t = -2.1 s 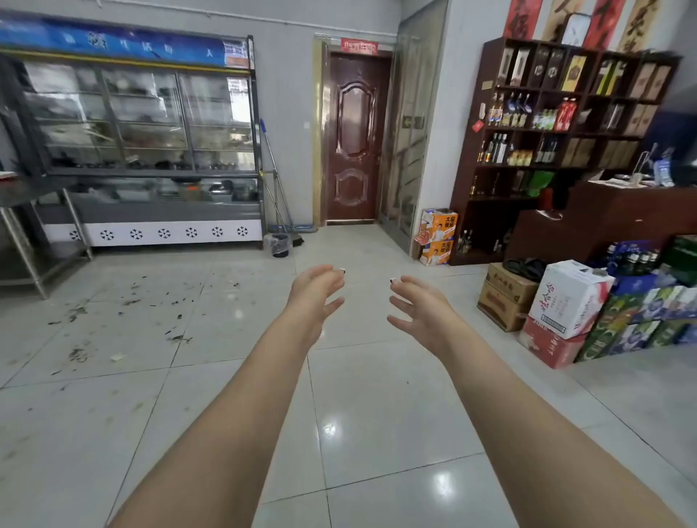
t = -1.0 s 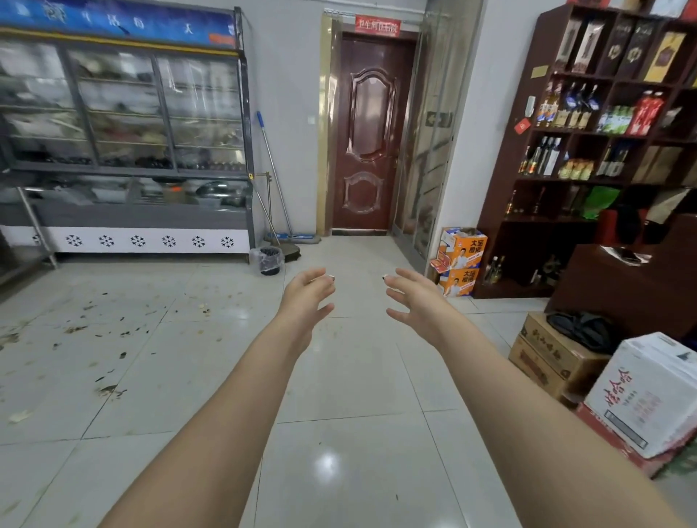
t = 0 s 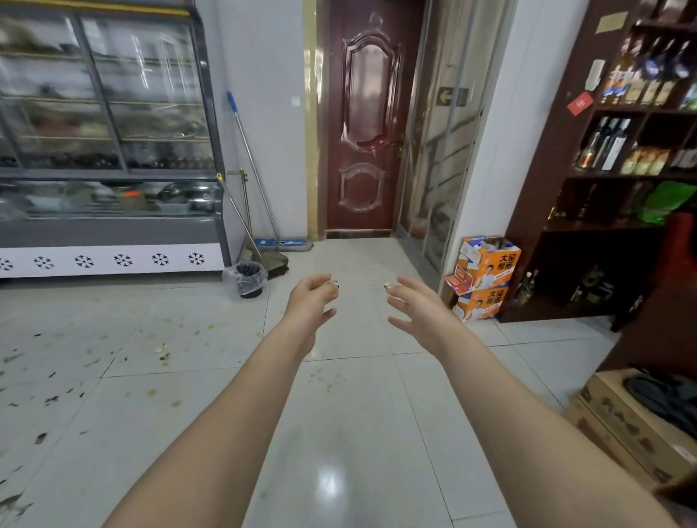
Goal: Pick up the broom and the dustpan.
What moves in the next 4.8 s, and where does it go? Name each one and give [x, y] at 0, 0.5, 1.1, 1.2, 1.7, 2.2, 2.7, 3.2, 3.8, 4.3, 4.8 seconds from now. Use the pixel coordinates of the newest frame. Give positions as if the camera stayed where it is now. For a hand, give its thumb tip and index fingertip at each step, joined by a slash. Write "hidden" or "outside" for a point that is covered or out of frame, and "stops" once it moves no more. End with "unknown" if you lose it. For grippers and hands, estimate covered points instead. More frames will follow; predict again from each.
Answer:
left hand: [334, 285]/[331, 275] [367, 217]/[364, 213] [354, 190]/[350, 189] [349, 185]/[345, 183] [335, 171]/[332, 170] [331, 159]/[329, 158] [309, 151]/[307, 150] [289, 146]/[286, 146] [262, 156]/[258, 157] [231, 168]/[227, 170] [226, 180]/[222, 181]
right hand: [385, 287]/[395, 277] [390, 218]/[395, 216] [371, 188]/[374, 190] [366, 181]/[369, 183] [352, 166]/[354, 168] [344, 158]/[344, 160] [322, 152]/[321, 153] [299, 146]/[297, 148] [265, 156]/[261, 158] [235, 168]/[234, 167] [223, 175]/[219, 175]

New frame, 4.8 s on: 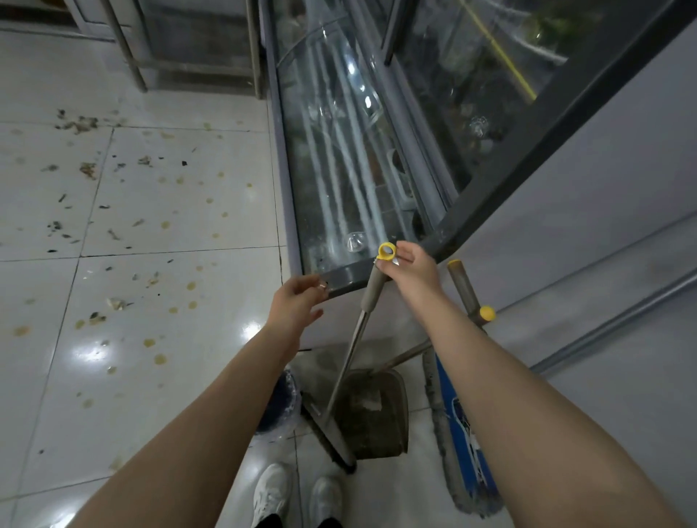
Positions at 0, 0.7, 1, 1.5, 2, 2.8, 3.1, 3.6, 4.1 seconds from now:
left hand: [323, 290]/[319, 279] [336, 288]/[330, 280] [340, 293]/[339, 285] [363, 339]/[365, 333] [402, 454]/[401, 441] outside outside outside [544, 527]/[543, 511]
right hand: [375, 263]/[392, 246] [372, 260]/[378, 250] [375, 275]/[384, 274] [399, 340]/[413, 338] [454, 484]/[458, 481] outside outside outside outside

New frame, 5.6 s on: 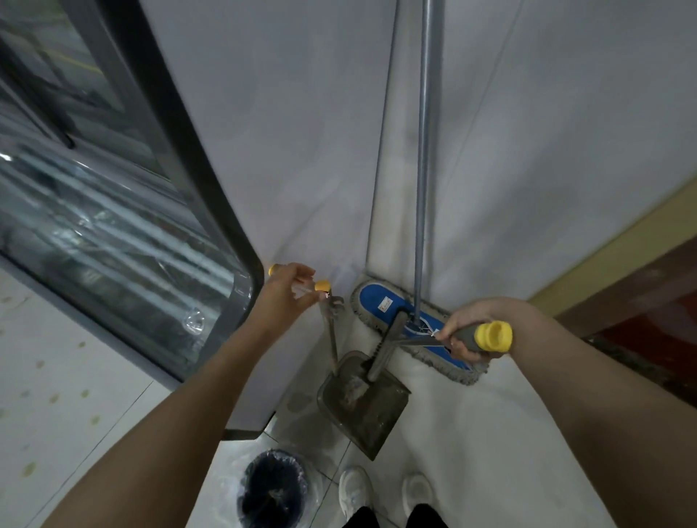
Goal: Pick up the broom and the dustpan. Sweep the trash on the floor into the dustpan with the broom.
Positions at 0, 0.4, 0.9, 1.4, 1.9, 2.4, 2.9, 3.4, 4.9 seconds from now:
long-handled translucent dustpan: [360, 401] [357, 397] [361, 412] [382, 418] [375, 395] [413, 472] outside outside outside
left hand: [322, 293]/[313, 273] [316, 303]/[315, 280] [342, 316]/[319, 308] [373, 318]/[357, 340] [410, 314]/[406, 347] [475, 412]/[488, 456] outside outside unknown
right hand: [436, 346]/[445, 346] [437, 346]/[447, 347] [461, 353]/[477, 358] [499, 359]/[515, 365] [528, 365]/[547, 369] [565, 401]/[575, 400] outside outside unknown

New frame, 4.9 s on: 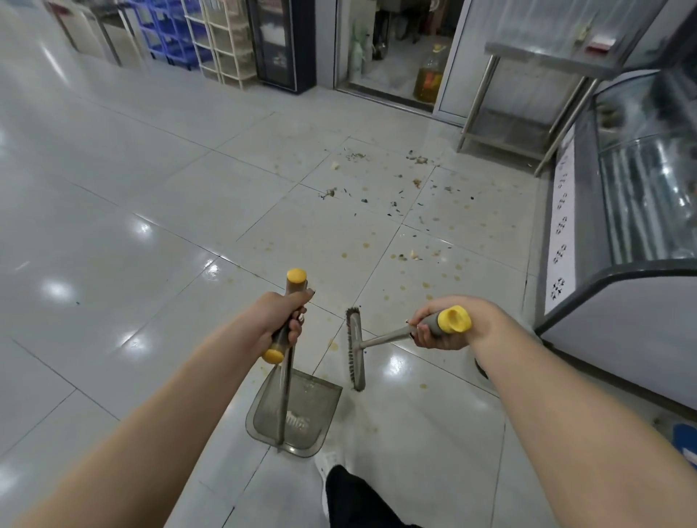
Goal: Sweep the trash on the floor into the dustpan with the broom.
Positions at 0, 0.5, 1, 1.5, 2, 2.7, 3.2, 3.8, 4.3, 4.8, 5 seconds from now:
long-handled translucent dustpan: [293, 409] [292, 262] [248, 196] [217, 138] [259, 97] [282, 62] [296, 52] [304, 45] [305, 39] [311, 39] [314, 37]
left hand: [315, 291]/[301, 309] [288, 188]/[276, 195] [263, 136]/[250, 140] [249, 95]/[236, 97] [279, 62]/[269, 62] [299, 37]/[291, 36] [309, 35]/[302, 33] [312, 35]/[305, 37] [311, 35]/[304, 34] [321, 35]/[313, 35] [324, 34]/[314, 34]
right hand: [409, 329]/[412, 332] [362, 228]/[366, 228] [330, 186]/[332, 187] [295, 150]/[297, 150] [322, 109]/[324, 111] [333, 68]/[334, 69] [337, 67]/[338, 71] [335, 71]/[340, 69] [332, 80]/[332, 72] [328, 91]/[332, 97] [333, 89]/[335, 97]

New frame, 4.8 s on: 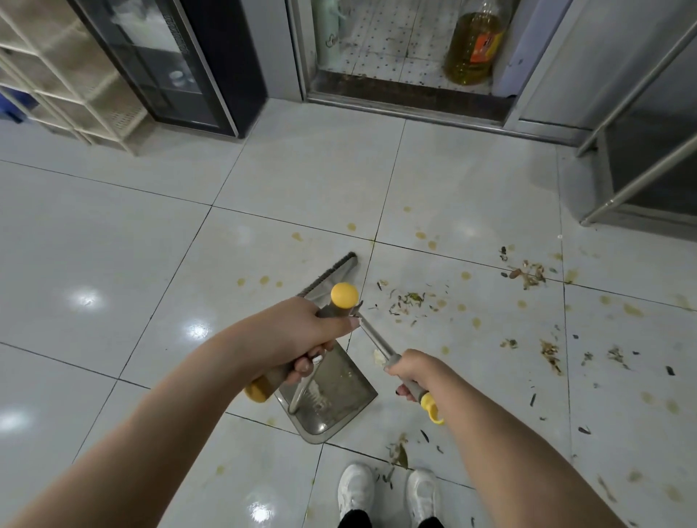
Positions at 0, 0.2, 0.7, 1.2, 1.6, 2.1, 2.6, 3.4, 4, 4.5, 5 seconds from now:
long-handled translucent dustpan: [325, 394] [339, 382] [346, 376] [352, 377] [367, 410] [392, 440] [382, 465] outside outside outside outside
left hand: [362, 318]/[324, 344] [375, 317]/[332, 340] [378, 333]/[328, 342] [412, 312]/[372, 328] [443, 319]/[398, 331] [455, 334]/[413, 345] [462, 348]/[418, 358] [438, 416]/[391, 425] [491, 481]/[442, 503] outside outside
right hand: [388, 370]/[399, 372] [397, 350]/[407, 363] [485, 377]/[495, 399] [444, 357]/[451, 374] [523, 427]/[536, 456] [487, 414]/[487, 423] [526, 446]/[543, 471] [518, 507]/outside [450, 502]/outside outside outside

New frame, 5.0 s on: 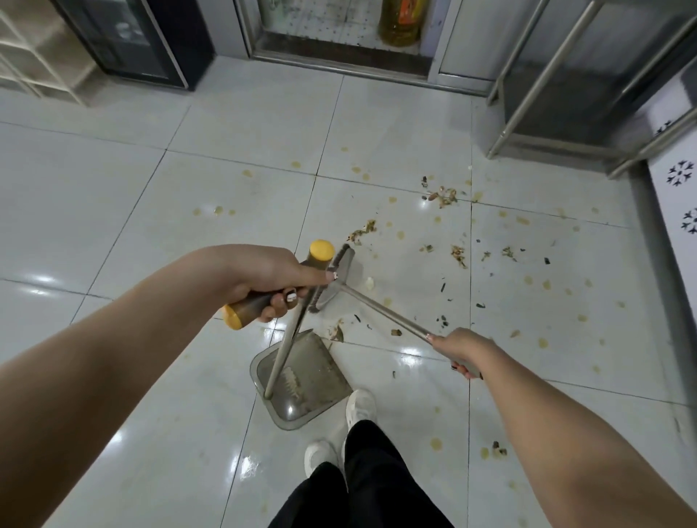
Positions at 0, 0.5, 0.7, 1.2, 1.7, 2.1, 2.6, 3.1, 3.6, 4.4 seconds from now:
long-handled translucent dustpan: [298, 379] [231, 447] [230, 445] [259, 371] [319, 308] [360, 274] [385, 248] [372, 235] [332, 149] [312, 94]
left hand: [336, 280]/[298, 291] [272, 309]/[238, 333] [241, 293]/[216, 324] [239, 258]/[237, 284] [306, 183]/[314, 198] [337, 162]/[339, 176] [380, 141]/[379, 152] [369, 122]/[367, 132] [329, 53]/[319, 61] [336, 28]/[321, 22]
right hand: [429, 337]/[446, 357] [393, 378]/[408, 397] [432, 377]/[452, 385] [419, 349]/[443, 354] [421, 318]/[442, 319] [480, 283]/[498, 280] [477, 301]/[492, 297] [523, 251]/[546, 246] [430, 200]/[454, 213] [436, 169]/[460, 183]

